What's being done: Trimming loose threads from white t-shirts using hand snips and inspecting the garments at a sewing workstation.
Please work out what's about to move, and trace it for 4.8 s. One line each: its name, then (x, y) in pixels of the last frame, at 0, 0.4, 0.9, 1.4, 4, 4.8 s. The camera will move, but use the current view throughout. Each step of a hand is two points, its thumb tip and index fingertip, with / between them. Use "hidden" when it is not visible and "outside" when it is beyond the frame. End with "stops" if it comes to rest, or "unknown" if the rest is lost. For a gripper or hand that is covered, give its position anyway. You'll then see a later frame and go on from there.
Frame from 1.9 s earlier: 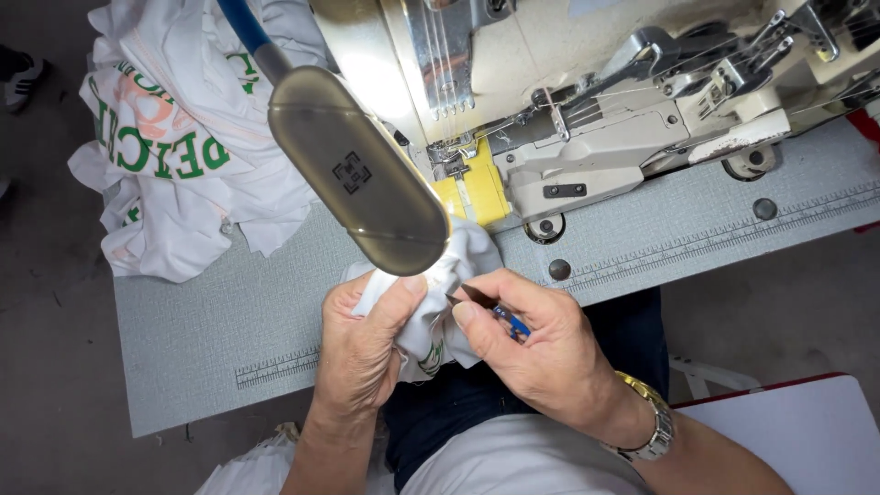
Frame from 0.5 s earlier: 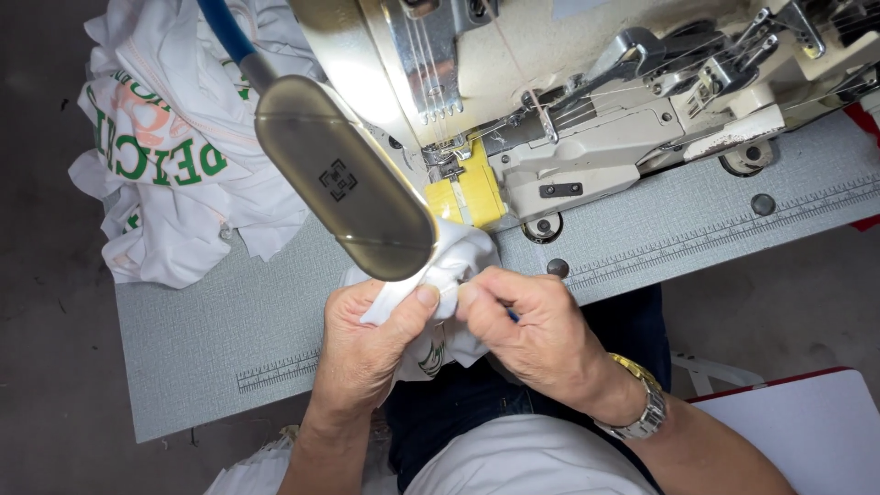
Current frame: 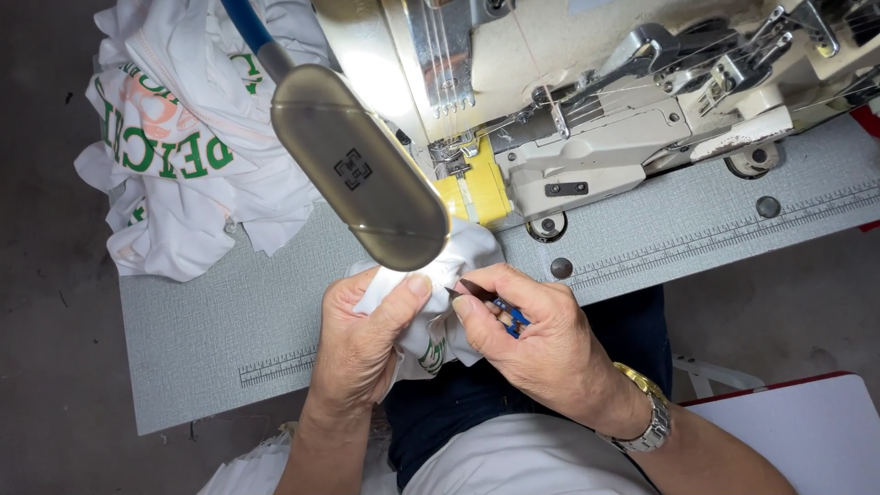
white t-shirt with green print: (437, 302) (437, 296) (436, 304) (437, 301) (400, 341) (343, 256)
blue thread snips: (495, 305) (516, 303) (493, 307) (497, 306) hidden hidden
left hand: (423, 281)/(438, 283) (437, 284)/(437, 296) (424, 283)/(433, 290) (435, 290)/(428, 312) (399, 289)/(433, 277) (366, 275)/(418, 288)
right hand: (461, 306)/(457, 292) (478, 293)/(475, 289) (460, 308)/(453, 291) (462, 306)/(462, 301) unknown

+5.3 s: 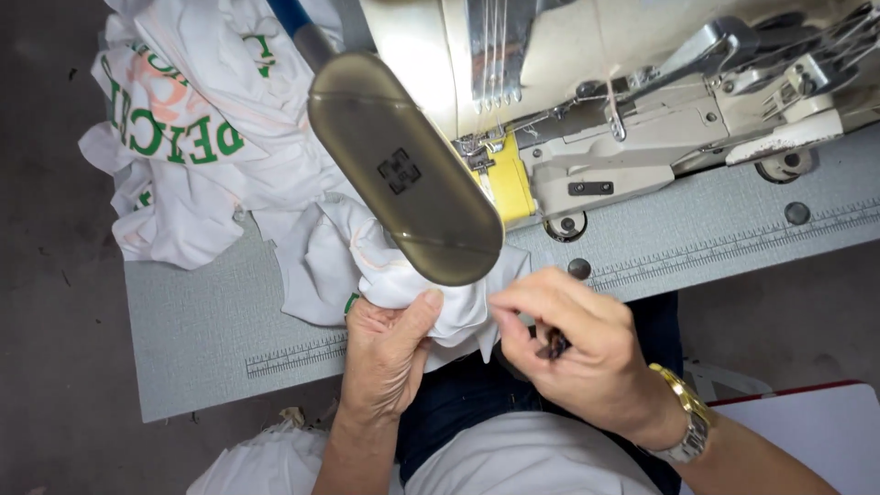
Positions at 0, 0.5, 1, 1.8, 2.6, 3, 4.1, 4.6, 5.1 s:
white t-shirt with green print: (392, 282) (391, 281) (382, 285) (340, 280) (337, 283) (337, 283) (405, 295) (412, 288) (368, 314)
blue thread snips: (553, 341) (507, 341) (538, 315) (543, 324) (546, 326) (513, 343) (573, 371) hidden hidden
left hand: (438, 294)/(439, 255) (468, 313)/(462, 298) (475, 310)/(461, 326) (488, 326)/(465, 333) (492, 330)/(469, 337) (488, 329)/(464, 339) (464, 309)/(458, 311) (452, 330)/(433, 318) (358, 353)/(368, 342)
right hand: (493, 321)/(483, 310) (486, 300)/(482, 290) (503, 303)/(515, 310) (509, 311)/(518, 314) (520, 310)/(533, 321) (486, 324)/(509, 320) (515, 377)/(520, 393) (754, 404)/(811, 435) unknown

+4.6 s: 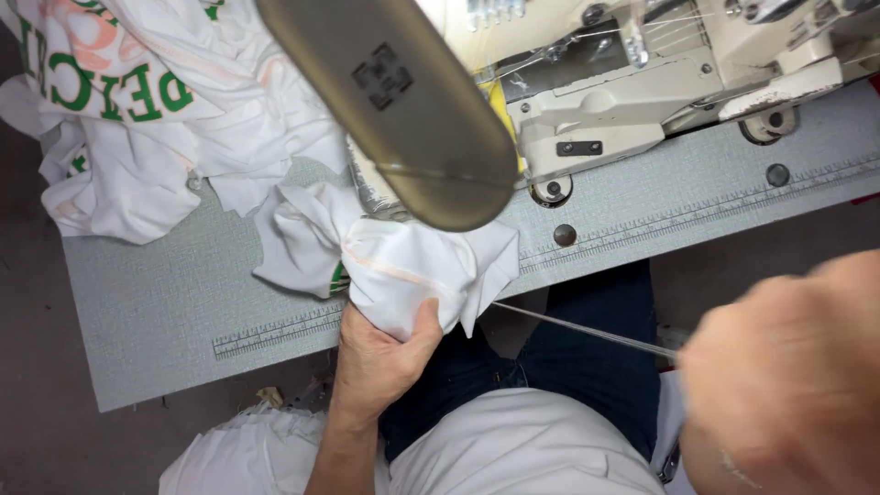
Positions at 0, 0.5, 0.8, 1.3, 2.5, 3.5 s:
white t-shirt with green print: (389, 261) (342, 290) (348, 285) (347, 276) (351, 269) (347, 268)
left hand: (432, 304)/(412, 292) (333, 332)/(343, 320) (374, 327)/(358, 358) (389, 316)/(390, 309) (405, 307)/(401, 306) (424, 307)/(404, 328)

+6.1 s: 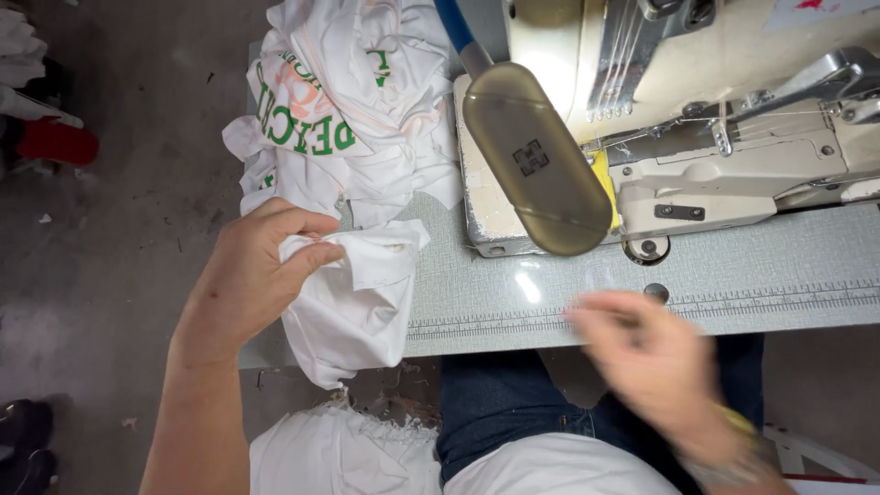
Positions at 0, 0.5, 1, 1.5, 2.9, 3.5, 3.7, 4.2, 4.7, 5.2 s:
white t-shirt with green print: (355, 296) (388, 316) (403, 312) (405, 311) (453, 337) (472, 338) (468, 349) (464, 335) stops
blue thread snips: hidden (533, 318) outside (811, 251) stops
left hand: (337, 247)/(339, 229) (360, 252)/(347, 277) (374, 285)/(393, 261) (390, 256)/(375, 262) (435, 285)/(439, 302) (447, 265)/(461, 292) (453, 259)/(459, 292) (434, 236)/(424, 275) (437, 248)/(410, 288) (440, 253)/(409, 296)
right hand: (592, 300)/(598, 274) (481, 320)/(474, 321) (799, 273)/(798, 266) (688, 278)/(716, 257) (509, 295)/(504, 304) (550, 273)/(541, 274) (520, 294)/(512, 275) (549, 292)/(543, 300) (544, 286)/(539, 289) (518, 313)/(518, 327)

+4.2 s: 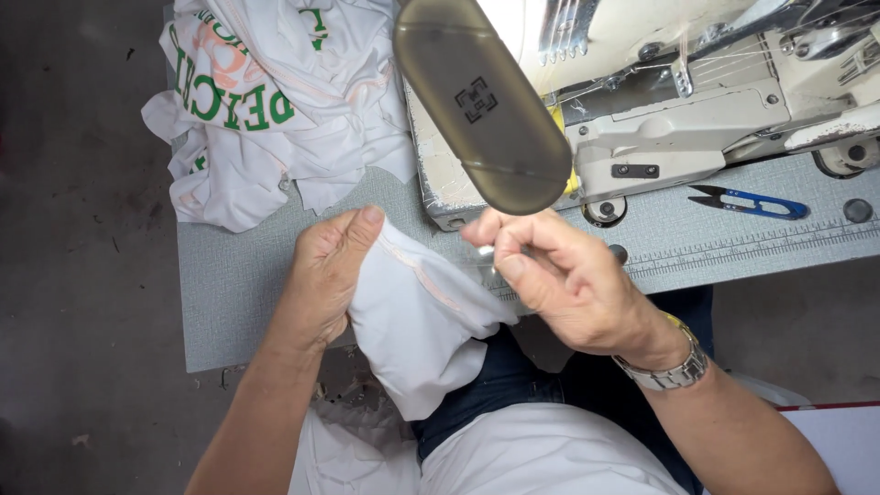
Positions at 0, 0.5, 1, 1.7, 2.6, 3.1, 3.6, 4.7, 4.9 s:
white t-shirt with green print: (419, 316) (422, 313) (420, 315) (427, 324) (253, 258) (299, 267) (307, 268) (395, 279) (387, 277)
left hand: (378, 214)/(371, 257) (381, 226)/(355, 273) (385, 232)/(355, 281) (398, 243)/(369, 293) (21, 108)/(64, 169) (202, 142)/(217, 176) (256, 165)/(257, 178) (356, 282)/(345, 272) (384, 326)/(375, 322)
right hand: (501, 264)/(495, 273) (495, 258)/(491, 262) (472, 288)/(473, 303) (462, 287)/(469, 304) (767, 380)/(766, 385) unknown

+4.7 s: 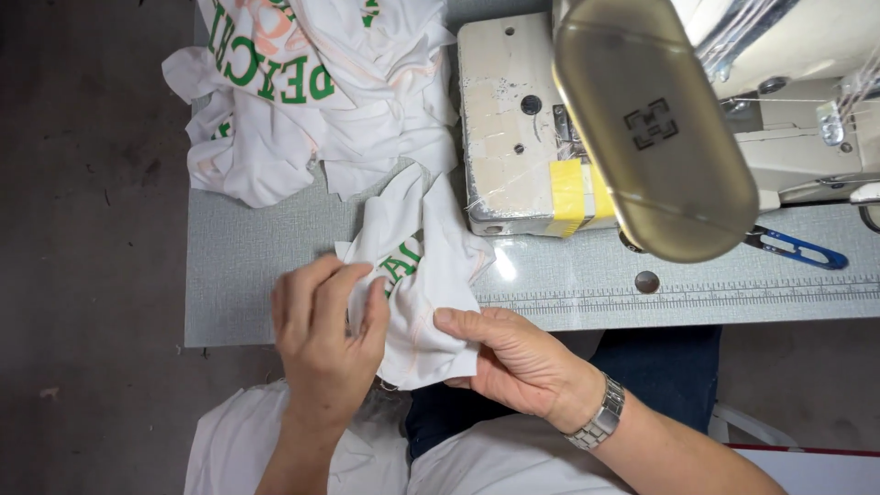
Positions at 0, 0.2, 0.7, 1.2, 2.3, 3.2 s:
white t-shirt with green print: (417, 282) (408, 279) (412, 276) (419, 277) (427, 287) (437, 292)
left hand: (380, 283)/(372, 272) (407, 335)/(400, 330) (401, 330)/(404, 328) (431, 328)/(433, 315) (304, 270)/(292, 273) (339, 267)/(352, 285)
right hand: (439, 323)/(415, 313) (436, 336)/(415, 321) (446, 334)/(439, 323) (460, 329)/(443, 317) (503, 287)/(494, 318) (474, 345)/(475, 348)

